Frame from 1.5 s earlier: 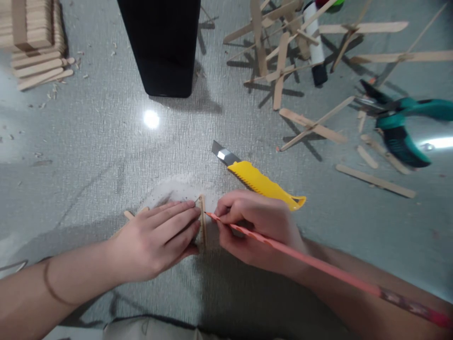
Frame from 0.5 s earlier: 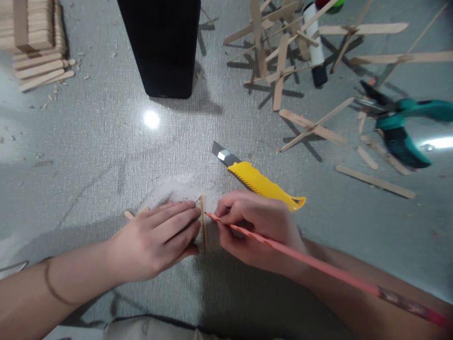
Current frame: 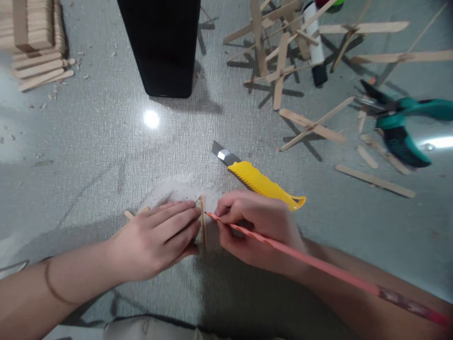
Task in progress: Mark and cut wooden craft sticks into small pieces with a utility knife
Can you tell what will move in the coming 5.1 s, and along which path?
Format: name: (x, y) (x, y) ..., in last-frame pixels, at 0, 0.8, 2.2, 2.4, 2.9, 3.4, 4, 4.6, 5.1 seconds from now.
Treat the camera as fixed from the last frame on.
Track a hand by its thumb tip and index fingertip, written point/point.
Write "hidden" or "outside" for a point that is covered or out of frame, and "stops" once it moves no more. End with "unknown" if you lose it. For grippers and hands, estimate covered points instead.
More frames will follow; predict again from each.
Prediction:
pink pencil: (326, 267) (326, 267) (324, 267) (322, 265) (323, 265) (324, 265) (327, 268) (248, 273) (251, 271)
wooden craft stick: hidden hidden hidden hidden hidden hidden hidden (200, 205) (202, 214)
right hand: (222, 223)/(231, 231) (223, 223)/(231, 232) (222, 224)/(232, 236) (222, 224)/(233, 235) (225, 228)/(235, 238) (225, 229)/(236, 239) (224, 229)/(234, 240) (215, 218)/(201, 212) (215, 215)/(200, 205)

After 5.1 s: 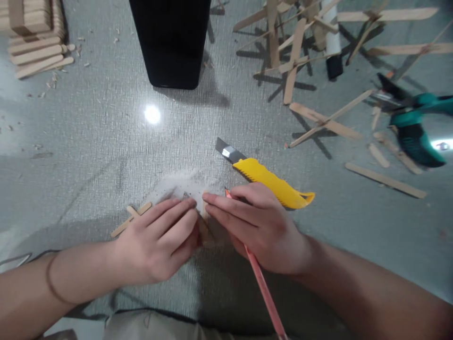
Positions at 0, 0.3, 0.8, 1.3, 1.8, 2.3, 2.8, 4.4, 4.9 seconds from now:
pink pencil: (257, 269) (260, 269) (262, 268) (263, 264) (265, 269) (316, 261) (304, 260) (254, 252) (255, 252)
wooden craft stick: (203, 222) (203, 217) hidden hidden hidden (208, 212) stops
left hand: (196, 237)/(198, 228) (198, 240)/(202, 224) (199, 247)/(201, 227) (199, 242)/(201, 227) (199, 239)/(203, 223) stops
right hand: (219, 211)/(204, 201) (219, 210)/(205, 202) (220, 216)/(207, 210) (220, 213)/(206, 209) (219, 211)/(204, 206) (234, 215)/(228, 223) (230, 219)/(225, 227) (227, 219)/(221, 224) (232, 219)/(224, 227)

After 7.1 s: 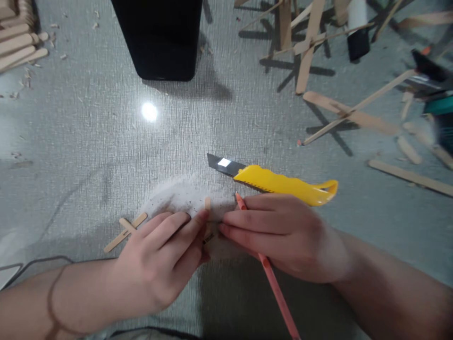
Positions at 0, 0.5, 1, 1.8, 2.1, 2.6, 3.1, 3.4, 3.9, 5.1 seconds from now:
pink pencil: hidden (267, 268) (267, 269) (323, 271) (320, 269) (317, 268) (315, 267) (316, 266) (316, 261) (311, 265)
left hand: (205, 248)/(204, 232) (205, 249)/(206, 232) (201, 248)/(203, 235) (199, 247)/(203, 233) (199, 248)/(203, 234) (199, 248)/(204, 234) (198, 245)/(203, 234) (198, 245)/(202, 234) (200, 247)/(201, 238) (201, 257)/(204, 249)

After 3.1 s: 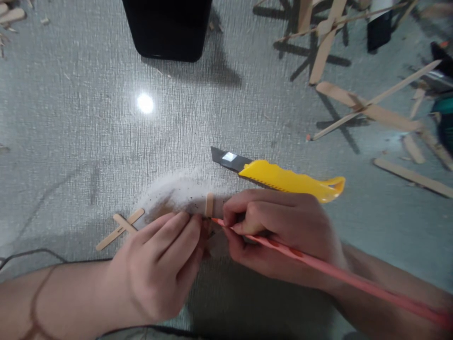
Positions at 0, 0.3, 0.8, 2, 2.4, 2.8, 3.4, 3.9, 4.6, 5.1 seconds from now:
pink pencil: (329, 269) (329, 268) (331, 263) (332, 270) (330, 269) (332, 268) (330, 266) (328, 265) (330, 274) (323, 281)
wooden craft stick: (209, 217) (209, 218) (209, 217) (214, 226) (214, 227) (215, 226) (214, 226) (214, 226) (211, 226) (209, 226)
left hand: (197, 243)/(203, 231) (198, 243)/(202, 231) (200, 245)/(201, 235) (200, 255)/(203, 246) (199, 251)/(202, 244) (199, 255)/(202, 246) (200, 256)/(203, 247) (200, 257)/(203, 249) stops
right hand: (228, 226)/(250, 245) (231, 226)/(251, 247) (231, 223)/(253, 245) (248, 237)/(218, 225) (248, 237)/(218, 226) (244, 237)/(219, 226) (246, 236)/(220, 227) (248, 239)/(223, 228) (239, 237)/(232, 245) (229, 234)/(238, 255)

